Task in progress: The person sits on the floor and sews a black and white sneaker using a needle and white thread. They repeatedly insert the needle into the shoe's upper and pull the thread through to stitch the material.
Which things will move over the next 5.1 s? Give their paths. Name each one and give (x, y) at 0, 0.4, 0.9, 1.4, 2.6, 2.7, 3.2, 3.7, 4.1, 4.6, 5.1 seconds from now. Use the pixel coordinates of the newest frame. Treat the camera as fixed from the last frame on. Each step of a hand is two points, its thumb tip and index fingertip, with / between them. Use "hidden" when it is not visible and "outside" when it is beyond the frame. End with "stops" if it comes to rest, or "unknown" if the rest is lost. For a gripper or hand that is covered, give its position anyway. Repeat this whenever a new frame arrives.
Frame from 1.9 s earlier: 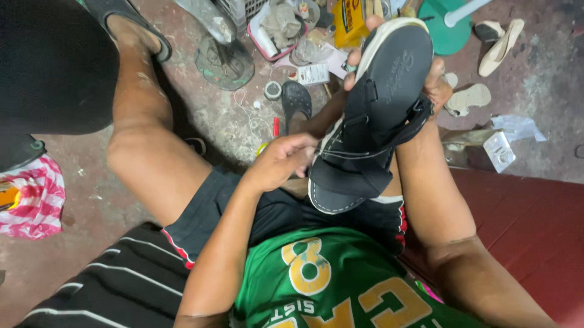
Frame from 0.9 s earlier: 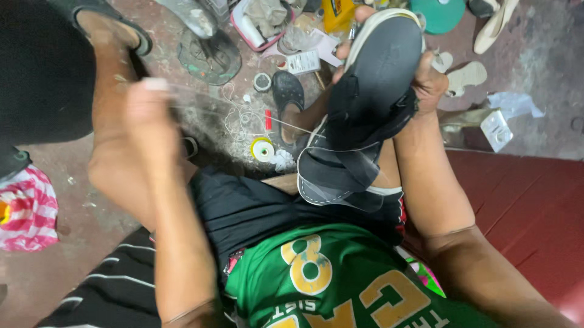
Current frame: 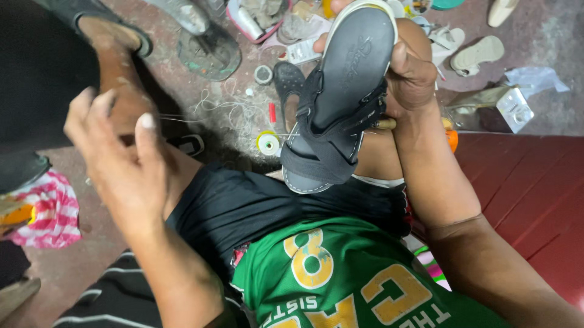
black and white sandal: (343, 98) (316, 115) (312, 178) (302, 172) (268, 174) (266, 172) (267, 166) (262, 167) (259, 170) stops
wooden-handled stitching awl: (385, 124) (369, 136) (376, 199) hidden (303, 189) (302, 189) (302, 185) hidden hidden hidden hidden
white thread: (187, 118) hidden hidden hidden hidden hidden hidden (241, 204) hidden hidden hidden
left hand: (151, 125)/(124, 105) (243, 132)/(253, 112) (296, 221)/(301, 201) (295, 214)/(295, 202) (278, 207)/(270, 204) (278, 208)/(269, 204) (260, 203)/(258, 194) (211, 189)/(221, 197) (258, 213)/(259, 204) (260, 215)/(260, 212) (262, 219)/(264, 219)
right hand: (403, 53)/(342, 17) (362, 83)/(310, 45) (311, 184)/(283, 127) (329, 200)/(324, 141) (310, 191)/(312, 188) (309, 190)/(310, 186) (309, 188)/(308, 183) (307, 189)/(305, 185) (310, 194)/(305, 187) (305, 193)/(298, 192) (302, 197)/(299, 184)

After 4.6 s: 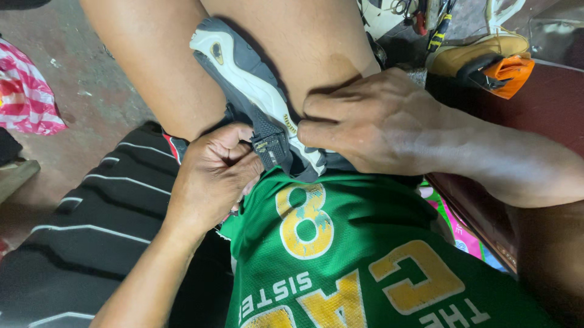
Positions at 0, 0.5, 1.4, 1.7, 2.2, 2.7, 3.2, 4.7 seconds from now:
black and white sandal: (258, 98) (265, 98) (251, 89) (257, 98) (224, 89) (227, 91) (235, 83) (270, 103)
wooden-handled stitching awl: hidden hidden (375, 111) (351, 127) (314, 152) hidden hidden hidden
white thread: hidden hidden (339, 125) (303, 146) (323, 112) (339, 86) (333, 88) (321, 148)
left hand: (266, 155)/(266, 151) (268, 159)/(271, 161) (324, 150)/(331, 124) (292, 158)/(284, 119) (317, 170)/(280, 84) (316, 177)/(264, 80) (271, 161)/(256, 116) (212, 142)/(204, 128)
right hand: (330, 138)/(319, 136) (324, 144)/(324, 125) (358, 138)/(406, 110) (331, 160)/(332, 141) (314, 154)/(313, 147) (396, 65)/(377, 51) (329, 144)/(308, 116) (312, 156)/(311, 110)

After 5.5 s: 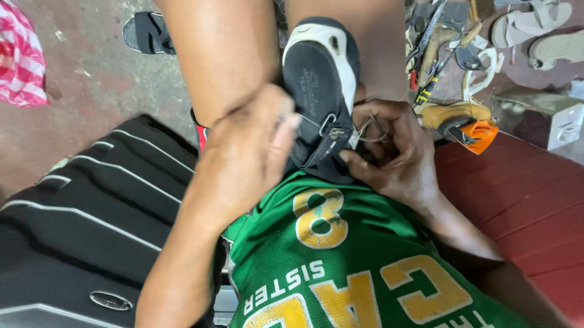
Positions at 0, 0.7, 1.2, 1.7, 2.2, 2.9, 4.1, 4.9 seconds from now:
black and white sandal: (321, 100) (309, 92) (313, 90) (309, 93) (306, 95) (315, 94) (327, 96) (324, 100)
wooden-handled stitching awl: hidden (359, 142) (359, 141) (353, 146) (381, 152) (416, 114) hidden hidden
white thread: (312, 122) (227, 138) (268, 132) (250, 115) (352, 113) (366, 129) (363, 117) (366, 111)
left hand: (295, 115)/(284, 104) (118, 115)/(118, 151) (270, 147)/(257, 128) (303, 147)/(290, 143) (287, 145)/(271, 144) (286, 147)/(283, 124) (308, 139)/(292, 125) (309, 138)/(292, 118)
right hand: (345, 155)/(364, 112) (324, 153)/(335, 113) (325, 149)/(335, 107) (323, 153)/(327, 112) (347, 182)/(364, 105) (392, 120)/(391, 135) (393, 121)/(378, 117) (357, 154)/(342, 133)

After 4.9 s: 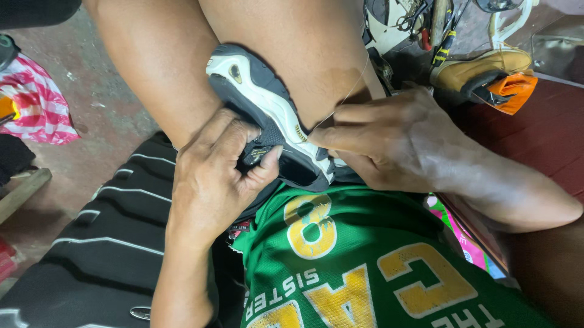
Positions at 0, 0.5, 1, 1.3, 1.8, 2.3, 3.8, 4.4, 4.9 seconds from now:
black and white sandal: (271, 117) (258, 119) (249, 123) (258, 118) (256, 122) (258, 114) (258, 113) (268, 107) (246, 114)
wooden-handled stitching awl: hidden (311, 142) (311, 136) (334, 126) (339, 124) hidden hidden hidden (390, 147)
white thread: (336, 108) (288, 125) (242, 141) (216, 151) (197, 139) (184, 140) (326, 127) (209, 140) (199, 151)
left hand: (280, 148)/(255, 133) (272, 149)/(249, 132) (270, 149)/(249, 132) (183, 142)/(185, 156) (253, 160)/(242, 148) (234, 141)/(244, 134) (255, 158)/(232, 146) (297, 156)/(292, 143) (322, 170)/(326, 111)
right hand: (337, 153)/(313, 137) (323, 143)/(316, 138) (303, 141)/(310, 137) (310, 138)/(319, 133) (318, 133)/(318, 130) (314, 136)/(320, 133) (349, 130)/(401, 115) (320, 183)/(325, 126) (355, 166)/(358, 159)

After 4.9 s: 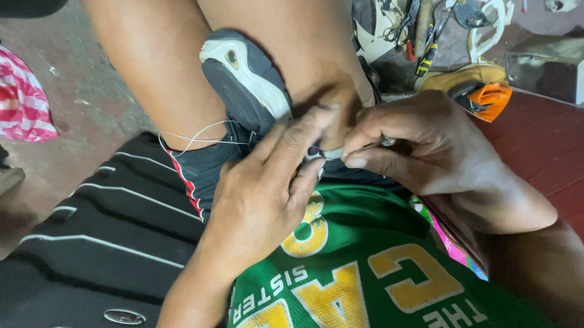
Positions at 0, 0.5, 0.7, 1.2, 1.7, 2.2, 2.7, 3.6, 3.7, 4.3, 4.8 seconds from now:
black and white sandal: (254, 98) (259, 108) (261, 104) (262, 96) (259, 101) (264, 109) (259, 103) (266, 97) (262, 100) (265, 102) (276, 114)
wooden-handled stitching awl: (387, 141) (376, 128) (393, 146) (376, 144) (360, 142) (345, 140) (327, 137) (330, 124) (315, 122) (333, 106) (352, 90)
white thread: (201, 138) (205, 136) (205, 135) (205, 134) (205, 142) (231, 145) (196, 151) (312, 130) (238, 123) (183, 128) (374, 72)
left hand: (323, 160)/(331, 99) (285, 164)/(252, 125) (284, 170)/(286, 128) (334, 168)/(288, 84) (332, 166)/(284, 79) (240, 149)/(224, 122) (98, 149)/(105, 193) (249, 133)/(234, 147) (234, 118)/(221, 136) (265, 155)/(251, 144) (265, 155)/(230, 171)
right hand: (352, 160)/(355, 153) (363, 140)/(365, 132) (360, 166)/(364, 160) (349, 123)/(346, 115) (428, 105)/(416, 90) (321, 174)/(314, 117) (288, 156)/(293, 109) (298, 165)/(310, 106) (301, 161)/(320, 121) (352, 107)/(351, 130) (327, 103)/(342, 130)

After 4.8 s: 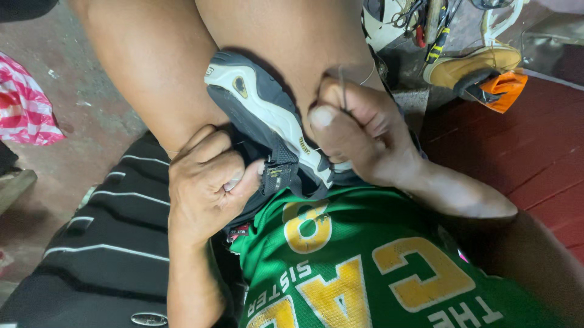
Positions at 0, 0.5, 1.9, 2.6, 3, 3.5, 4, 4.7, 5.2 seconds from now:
black and white sandal: (269, 123) (266, 116) (259, 120) (264, 120) (273, 109) (269, 116) (265, 117) (261, 108) (263, 110)
wooden-handled stitching awl: (344, 98) (417, 54) (331, 133) (324, 129) (342, 114) (341, 120) (333, 127) (335, 113) (336, 103)
white thread: (367, 77) (317, 117) (323, 80) (216, 136) (207, 159) (212, 176) (328, 72) (325, 63) (313, 101)
left hand: (261, 164)/(226, 183) (280, 154)/(254, 142) (258, 153)/(236, 135) (207, 148)/(198, 155) (168, 174)/(166, 151) (145, 187)/(163, 186) (247, 146)/(248, 132) (256, 156)/(256, 145) (244, 146)/(243, 141)
right hand: (318, 114)/(336, 139) (421, 68)/(388, 74) (299, 145)/(311, 134) (295, 140)/(315, 130) (312, 129)/(325, 124) (315, 132)/(317, 127) (310, 137)/(315, 133) (315, 142)/(310, 131) (327, 124)/(365, 100)

